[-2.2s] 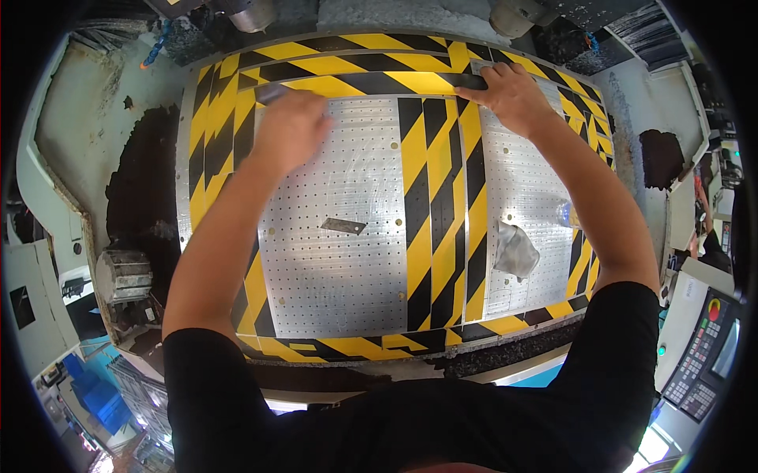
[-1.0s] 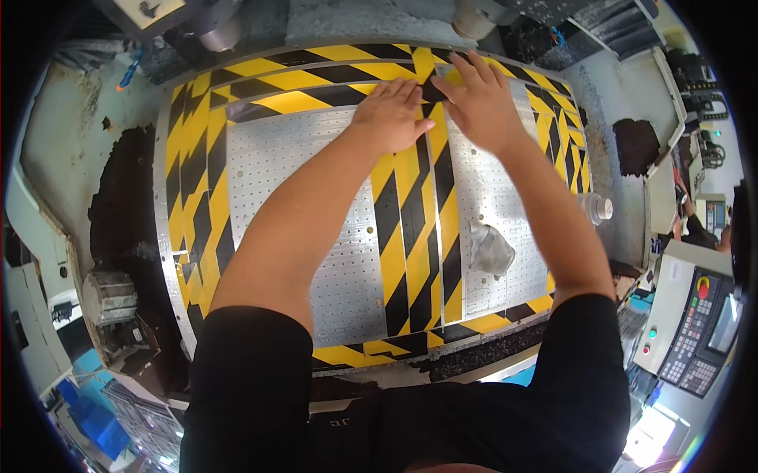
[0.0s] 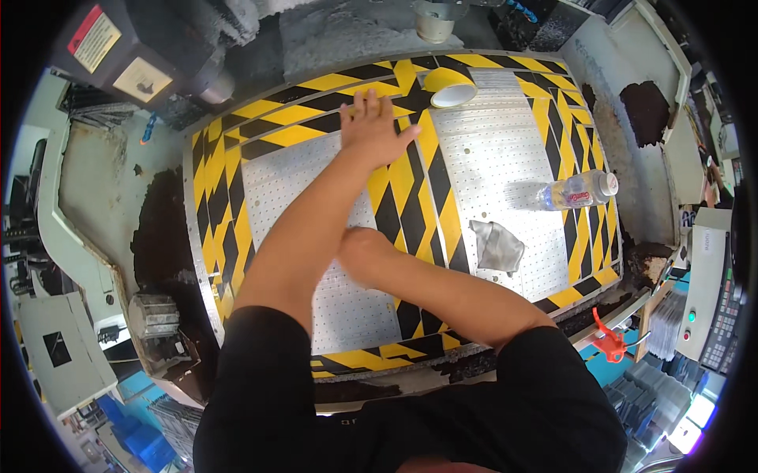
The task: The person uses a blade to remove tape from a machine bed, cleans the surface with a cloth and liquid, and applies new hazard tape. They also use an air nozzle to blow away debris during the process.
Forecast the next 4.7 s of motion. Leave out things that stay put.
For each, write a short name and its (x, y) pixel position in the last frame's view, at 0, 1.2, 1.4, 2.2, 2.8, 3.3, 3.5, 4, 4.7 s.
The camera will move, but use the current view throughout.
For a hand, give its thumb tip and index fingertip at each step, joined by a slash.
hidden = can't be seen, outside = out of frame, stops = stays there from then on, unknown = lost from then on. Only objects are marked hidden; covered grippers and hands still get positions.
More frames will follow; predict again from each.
yellow and black hazard tape roll: (450, 86) (450, 86) (450, 86) (450, 86) (450, 86) (474, 132) (431, 227) (424, 226) (437, 264)
flat metal blade: hidden (409, 97) (408, 98) (406, 100) (380, 169) (365, 202) stops
right hand: (349, 252)/(343, 245) (413, 109)/(418, 98) (412, 110)/(418, 99) (412, 107)/(415, 94) (414, 138)/(416, 121) (488, 133)/(492, 124) (449, 222)/(454, 220) (580, 338)/(576, 344) (586, 278)/(603, 234)

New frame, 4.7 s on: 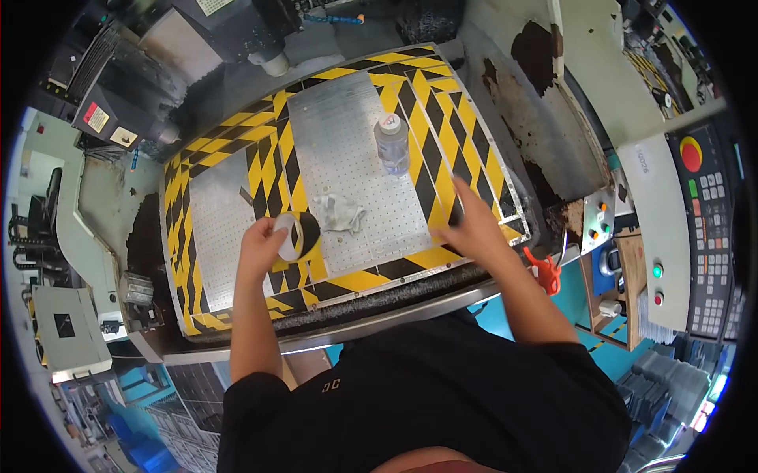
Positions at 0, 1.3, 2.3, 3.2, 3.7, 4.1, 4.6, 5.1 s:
yellow and black hazard tape roll: (295, 236) (305, 243) (300, 245) (340, 129) (364, 121) (360, 121) (349, 125) (387, 77)
orange air blow gun: (546, 272) (462, 152) (451, 130) (532, 279) stops
left hand: (282, 230)/(281, 229) (289, 233)/(288, 234) (285, 235)/(285, 234) (328, 126)/(320, 116) (323, 118)/(336, 128) (323, 124)/(323, 127) (309, 124)/(308, 131) (270, 106)/(269, 112)
right hand: (434, 232)/(455, 186) (461, 172)/(470, 172) (448, 147)/(454, 147) (361, 118)/(366, 95) (381, 133)/(372, 116) (369, 142)/(353, 114) (358, 131)/(343, 118) (395, 81)/(377, 66)

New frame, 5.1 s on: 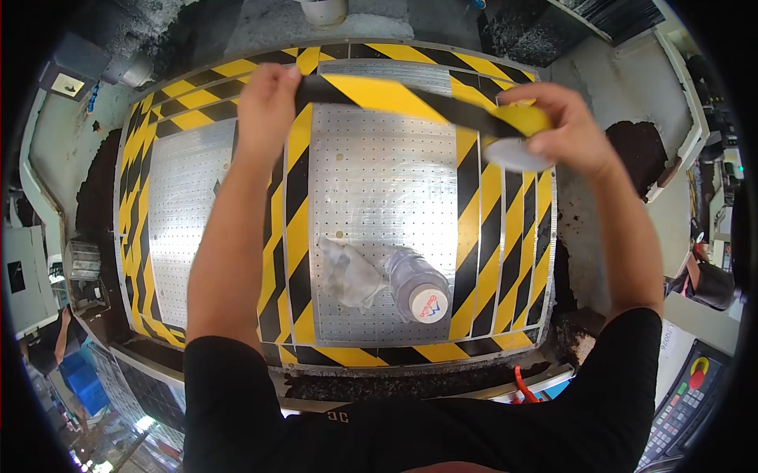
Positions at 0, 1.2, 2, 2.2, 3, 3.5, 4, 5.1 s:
yellow and black hazard tape roll: (519, 137) (478, 73) (479, 75) (477, 74) (489, 78) (506, 77) stops
left hand: (294, 71)/(290, 79) (320, 71)/(312, 73) (317, 74)/(307, 74) (315, 73)/(306, 67) (450, 99)/(437, 66) (363, 96)/(336, 66) (220, 186)/(203, 168) (222, 197)/(222, 186)
right hand: (522, 145)/(499, 96) (489, 85)/(461, 76) (482, 85)/(456, 75) (484, 85)/(456, 76) (488, 90)/(472, 71) (470, 173)/(460, 151) (331, 165)/(332, 152) (340, 191)/(342, 179)

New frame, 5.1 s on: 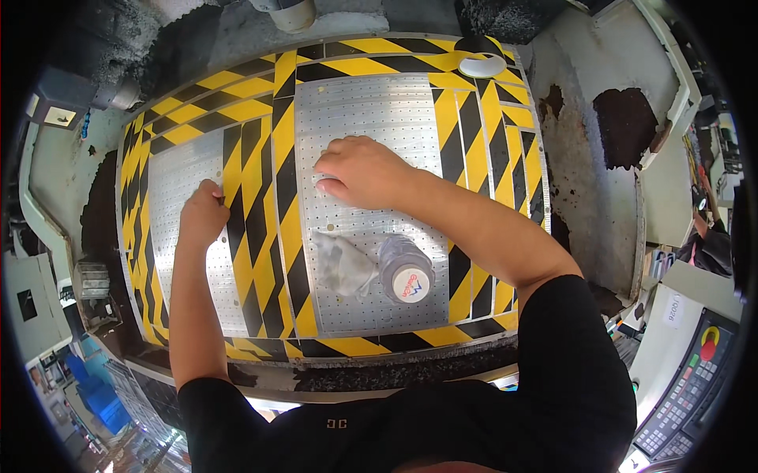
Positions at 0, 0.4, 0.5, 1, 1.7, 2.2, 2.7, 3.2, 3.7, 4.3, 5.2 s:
yellow and black hazard tape roll: (480, 57) (480, 57) (480, 57) (480, 57) (480, 57) (480, 57) (480, 56) (413, 19) (404, 37) (382, 36) (479, 65)
flat metal blade: (220, 199) (220, 201) (220, 201) (321, 185) (425, 61) (424, 59) (428, 152) stops
left hand: (218, 204)/(217, 194) (220, 207)/(216, 196) (218, 206)/(215, 195) (311, 190)/(310, 171) (210, 200)/(199, 176) (212, 200)/(199, 173) (213, 198)/(200, 174) (298, 113)/(309, 111) (335, 91)/(352, 93) (282, 59)/(287, 69) (289, 81)/(281, 77)
right hand: (326, 186)/(328, 175) (336, 182)/(335, 169) (340, 181)/(339, 167) (333, 186)/(334, 197) (427, 67)/(432, 58) (428, 67)/(432, 59) (489, 70)/(490, 45) outside (427, 9)/outside (404, 53)/outside (482, 80)/(463, 47)

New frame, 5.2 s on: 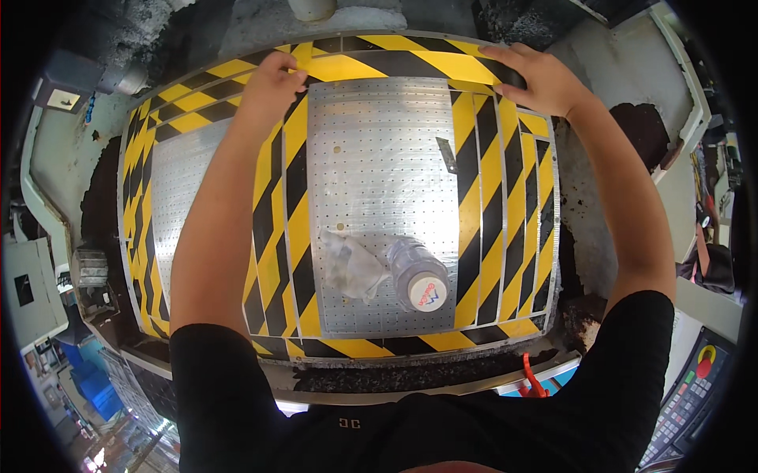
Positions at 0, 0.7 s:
yellow and black hazard tape roll: (503, 71) (481, 84)
left hand: (306, 73)/(297, 68) (314, 88)/(305, 88)
right hand: (503, 86)/(486, 51) (490, 95)/(463, 87)

